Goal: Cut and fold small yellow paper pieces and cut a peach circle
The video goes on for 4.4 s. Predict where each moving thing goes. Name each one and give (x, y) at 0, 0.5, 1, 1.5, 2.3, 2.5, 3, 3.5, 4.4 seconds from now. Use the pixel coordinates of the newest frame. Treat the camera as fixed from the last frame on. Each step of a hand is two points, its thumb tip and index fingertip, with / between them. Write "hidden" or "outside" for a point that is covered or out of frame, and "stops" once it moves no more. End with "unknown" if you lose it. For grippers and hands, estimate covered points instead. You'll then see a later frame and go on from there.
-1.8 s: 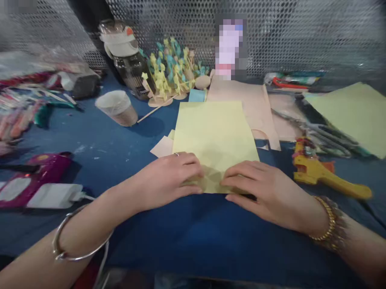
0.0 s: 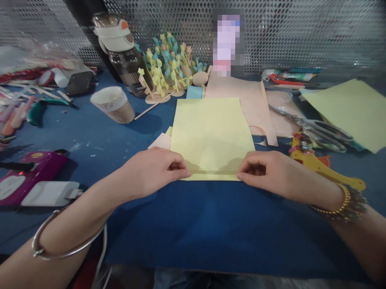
left hand: (191, 172)/(182, 177) (189, 170)/(177, 177) (188, 173)/(176, 177) (187, 174)/(173, 177) (192, 194)/(214, 175) (216, 215)/(220, 184) (226, 224)/(220, 182) (223, 220)/(221, 181) (225, 211)/(229, 179)
right hand: (240, 175)/(243, 181) (241, 175)/(246, 181) (241, 176)/(245, 182) (241, 176)/(246, 182) (242, 176)/(246, 181) (243, 177)/(245, 181) (239, 175)/(249, 181) (241, 175)/(249, 181) (260, 173)/(263, 180)

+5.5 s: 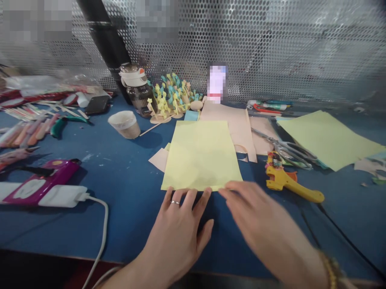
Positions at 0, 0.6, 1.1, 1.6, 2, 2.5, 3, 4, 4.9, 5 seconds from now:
yellow paper sheet with folded edge: (202, 154) (202, 154) (202, 155) (203, 155) (202, 155) (204, 152) (192, 130) (200, 144) (201, 140) (204, 139)
left hand: (208, 217)/(211, 189) (206, 217)/(212, 190) (185, 213)/(189, 189) (164, 212)/(160, 191) (156, 171)/(159, 167) (182, 174)/(176, 157) (200, 147)/(194, 142) (199, 160)/(197, 159) (205, 164)/(201, 156) (203, 161)/(197, 149)
right hand: (238, 200)/(220, 191) (223, 213)/(212, 194) (244, 215)/(236, 195) (251, 215)/(245, 193) (251, 205)/(243, 194) (250, 197)/(245, 197) (204, 162)/(199, 163) (251, 134)/(249, 139) (213, 157)/(213, 169) (219, 153)/(218, 165)

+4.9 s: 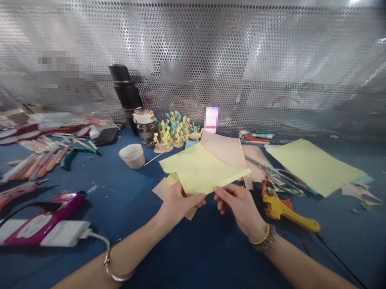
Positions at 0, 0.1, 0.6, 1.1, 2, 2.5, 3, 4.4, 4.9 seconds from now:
yellow paper sheet with folded edge: (202, 169) (205, 168) (213, 164) (215, 171) (214, 170) (214, 175) (214, 175) (200, 176) (205, 182)
left hand: (208, 194)/(203, 186) (205, 192)/(200, 179) (199, 185)/(198, 174) (210, 204)/(208, 187) (211, 206)/(211, 189) (181, 174)/(184, 171) (183, 166)/(184, 166) (219, 204)/(215, 184) (224, 208)/(217, 187)
right hand: (215, 188)/(215, 199) (219, 184)/(220, 195) (224, 181)/(226, 197) (217, 208)/(211, 208) (216, 208)/(214, 214) (300, 251)/(299, 271) outside/(333, 268) (224, 188)/(227, 176) (248, 168)/(244, 162)

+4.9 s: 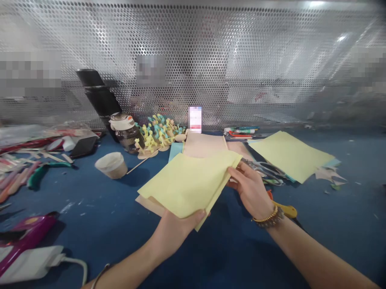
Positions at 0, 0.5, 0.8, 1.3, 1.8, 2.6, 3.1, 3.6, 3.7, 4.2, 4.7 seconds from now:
yellow paper sheet with folded edge: (190, 184) (192, 179) (189, 175) (174, 170) (173, 166) (181, 169) (158, 167) (145, 161) (143, 162) (147, 161) (149, 161)
silver metal scissors: (265, 170) (265, 170) (265, 170) (254, 168) (269, 150) (212, 176) (211, 190) (199, 203) stops
left hand: (207, 209)/(201, 188) (205, 209)/(199, 190) (200, 201)/(198, 191) (186, 190)/(191, 184) (178, 183)/(183, 177) (194, 197)/(197, 194) (174, 183)/(177, 183) (157, 177)/(162, 176) (156, 176)/(159, 176) (161, 180)/(160, 172) (163, 182)/(157, 171)
right hand: (228, 166)/(224, 160) (217, 176)/(214, 169) (218, 175)/(212, 170) (261, 174)/(261, 171) (265, 159)/(268, 158) (195, 195)/(201, 188) (207, 206)/(203, 197) (193, 225)/(198, 214) (190, 229)/(198, 217) (198, 222)/(198, 224) (197, 220)/(195, 224)

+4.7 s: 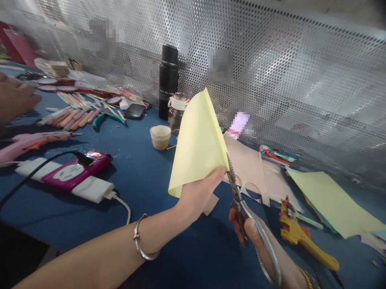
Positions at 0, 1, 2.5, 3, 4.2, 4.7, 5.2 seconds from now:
yellow paper sheet with folded edge: (198, 144) (198, 145) (197, 147) (197, 146) (202, 149) stops
left hand: (222, 169)/(209, 157) (226, 167)/(215, 159) (223, 168)/(218, 166) (224, 169)/(218, 165) (229, 174)/(223, 171) (230, 174)/(227, 174) (233, 175)/(225, 169)
right hand: (244, 219)/(230, 222) (243, 218)/(235, 229) (236, 214)/(236, 228) (237, 214)/(238, 231) (241, 212)/(240, 230) stops

